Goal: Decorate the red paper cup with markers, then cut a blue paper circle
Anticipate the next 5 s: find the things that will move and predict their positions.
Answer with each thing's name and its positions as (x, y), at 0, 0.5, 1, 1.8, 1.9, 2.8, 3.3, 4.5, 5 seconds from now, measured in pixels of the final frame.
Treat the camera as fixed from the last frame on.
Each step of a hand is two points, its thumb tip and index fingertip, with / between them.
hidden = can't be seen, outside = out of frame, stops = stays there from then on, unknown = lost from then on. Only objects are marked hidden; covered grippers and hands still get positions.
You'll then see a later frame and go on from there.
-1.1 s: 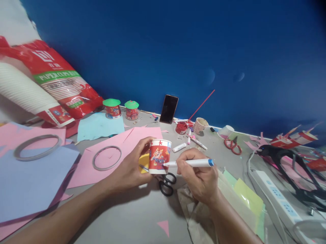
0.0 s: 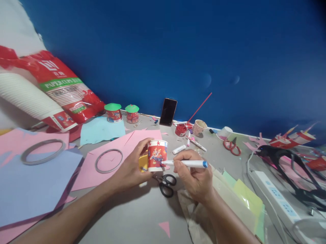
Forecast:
white marker with blue end: (185, 163) (183, 165) (187, 163) (191, 161) (190, 161) (185, 163) (190, 155) (183, 163) (188, 161)
left hand: (154, 169)/(155, 141) (152, 170)/(155, 141) (153, 169)/(155, 142) (153, 170)/(154, 142) (154, 170)/(153, 141) (151, 170)/(156, 142) (158, 169)/(153, 142) (152, 174)/(159, 148) (153, 175)/(158, 147)
right hand: (178, 160)/(174, 167) (175, 160)/(172, 167) (179, 158)/(176, 166) (181, 157)/(179, 164) (180, 157)/(179, 164) (176, 158)/(175, 166) (180, 154)/(178, 150) (175, 160)/(172, 169) (180, 157)/(177, 168)

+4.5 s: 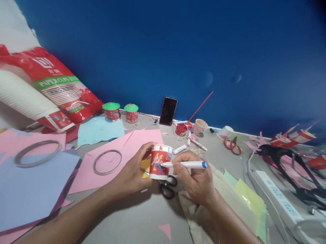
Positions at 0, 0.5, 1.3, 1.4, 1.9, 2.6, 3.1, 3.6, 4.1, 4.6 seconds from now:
white marker with blue end: (184, 165) (189, 162) (191, 162) (190, 162) (190, 161) (191, 161) (190, 161) (188, 164) (189, 164) (187, 167)
right hand: (176, 161)/(173, 171) (181, 159)/(179, 169) (183, 158)/(180, 169) (182, 158)/(180, 169) (182, 158)/(180, 169) (182, 158)/(180, 168) (182, 158)/(180, 169) (179, 160)/(178, 172) (179, 160)/(179, 172) (177, 163)/(176, 175)

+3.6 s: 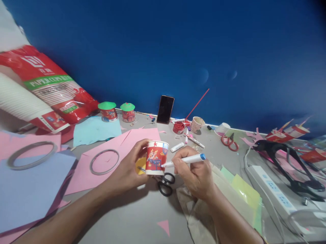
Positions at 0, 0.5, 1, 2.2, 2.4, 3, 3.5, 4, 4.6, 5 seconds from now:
white marker with blue end: (184, 161) (185, 161) (183, 164) (179, 166) (182, 164) (183, 163) (180, 165) (179, 165) (187, 159) (182, 146)
right hand: (175, 158)/(174, 169) (175, 158)/(175, 170) (173, 160)/(172, 172) (171, 162)/(168, 174) (173, 160)/(171, 172) (174, 159)/(174, 170) (169, 162)/(167, 172) (169, 162)/(167, 173) (175, 157)/(172, 160) (168, 154)/(172, 140)

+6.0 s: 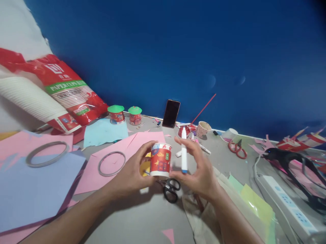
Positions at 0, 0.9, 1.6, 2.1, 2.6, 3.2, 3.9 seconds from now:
white marker with blue end: (184, 150) (188, 170) (187, 169) (186, 170) (186, 170) (190, 168) (189, 169)
right hand: (166, 172)/(175, 142) (175, 166)/(173, 174) (175, 166)/(173, 174) (173, 168)/(172, 177) (173, 169)/(172, 177) (179, 164)/(177, 172) (177, 165)/(175, 172)

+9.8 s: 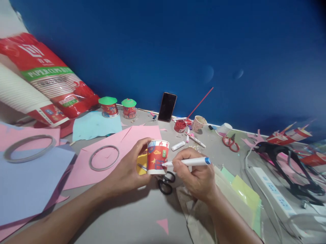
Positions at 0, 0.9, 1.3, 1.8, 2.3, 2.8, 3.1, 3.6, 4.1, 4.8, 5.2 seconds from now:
red patterned paper cup: (157, 157) (158, 157) (158, 158) (158, 157) (158, 158) (158, 157) (157, 155) (157, 157) (158, 158) (151, 152) (156, 156)
white marker with blue end: (187, 162) (190, 160) (188, 161) (187, 161) (187, 162) (187, 162) (199, 151) (196, 146) (189, 157) (197, 144) (187, 146)
left hand: (154, 170)/(156, 144) (154, 170)/(155, 144) (155, 170)/(156, 144) (154, 171)/(156, 144) (153, 171)/(155, 144) (153, 170)/(155, 143) (155, 169)/(155, 141) (156, 170)/(154, 142) (154, 172)/(158, 145) (140, 165)/(155, 151) (145, 174)/(160, 143)
right hand: (175, 158)/(174, 170) (179, 156)/(177, 167) (177, 158)/(174, 166) (176, 157)/(175, 167) (175, 160)/(175, 170) (176, 158)/(176, 169) (187, 147)/(184, 151) (189, 142)/(181, 143) (179, 154)/(177, 163) (189, 140)/(183, 138) (178, 146)/(176, 141)

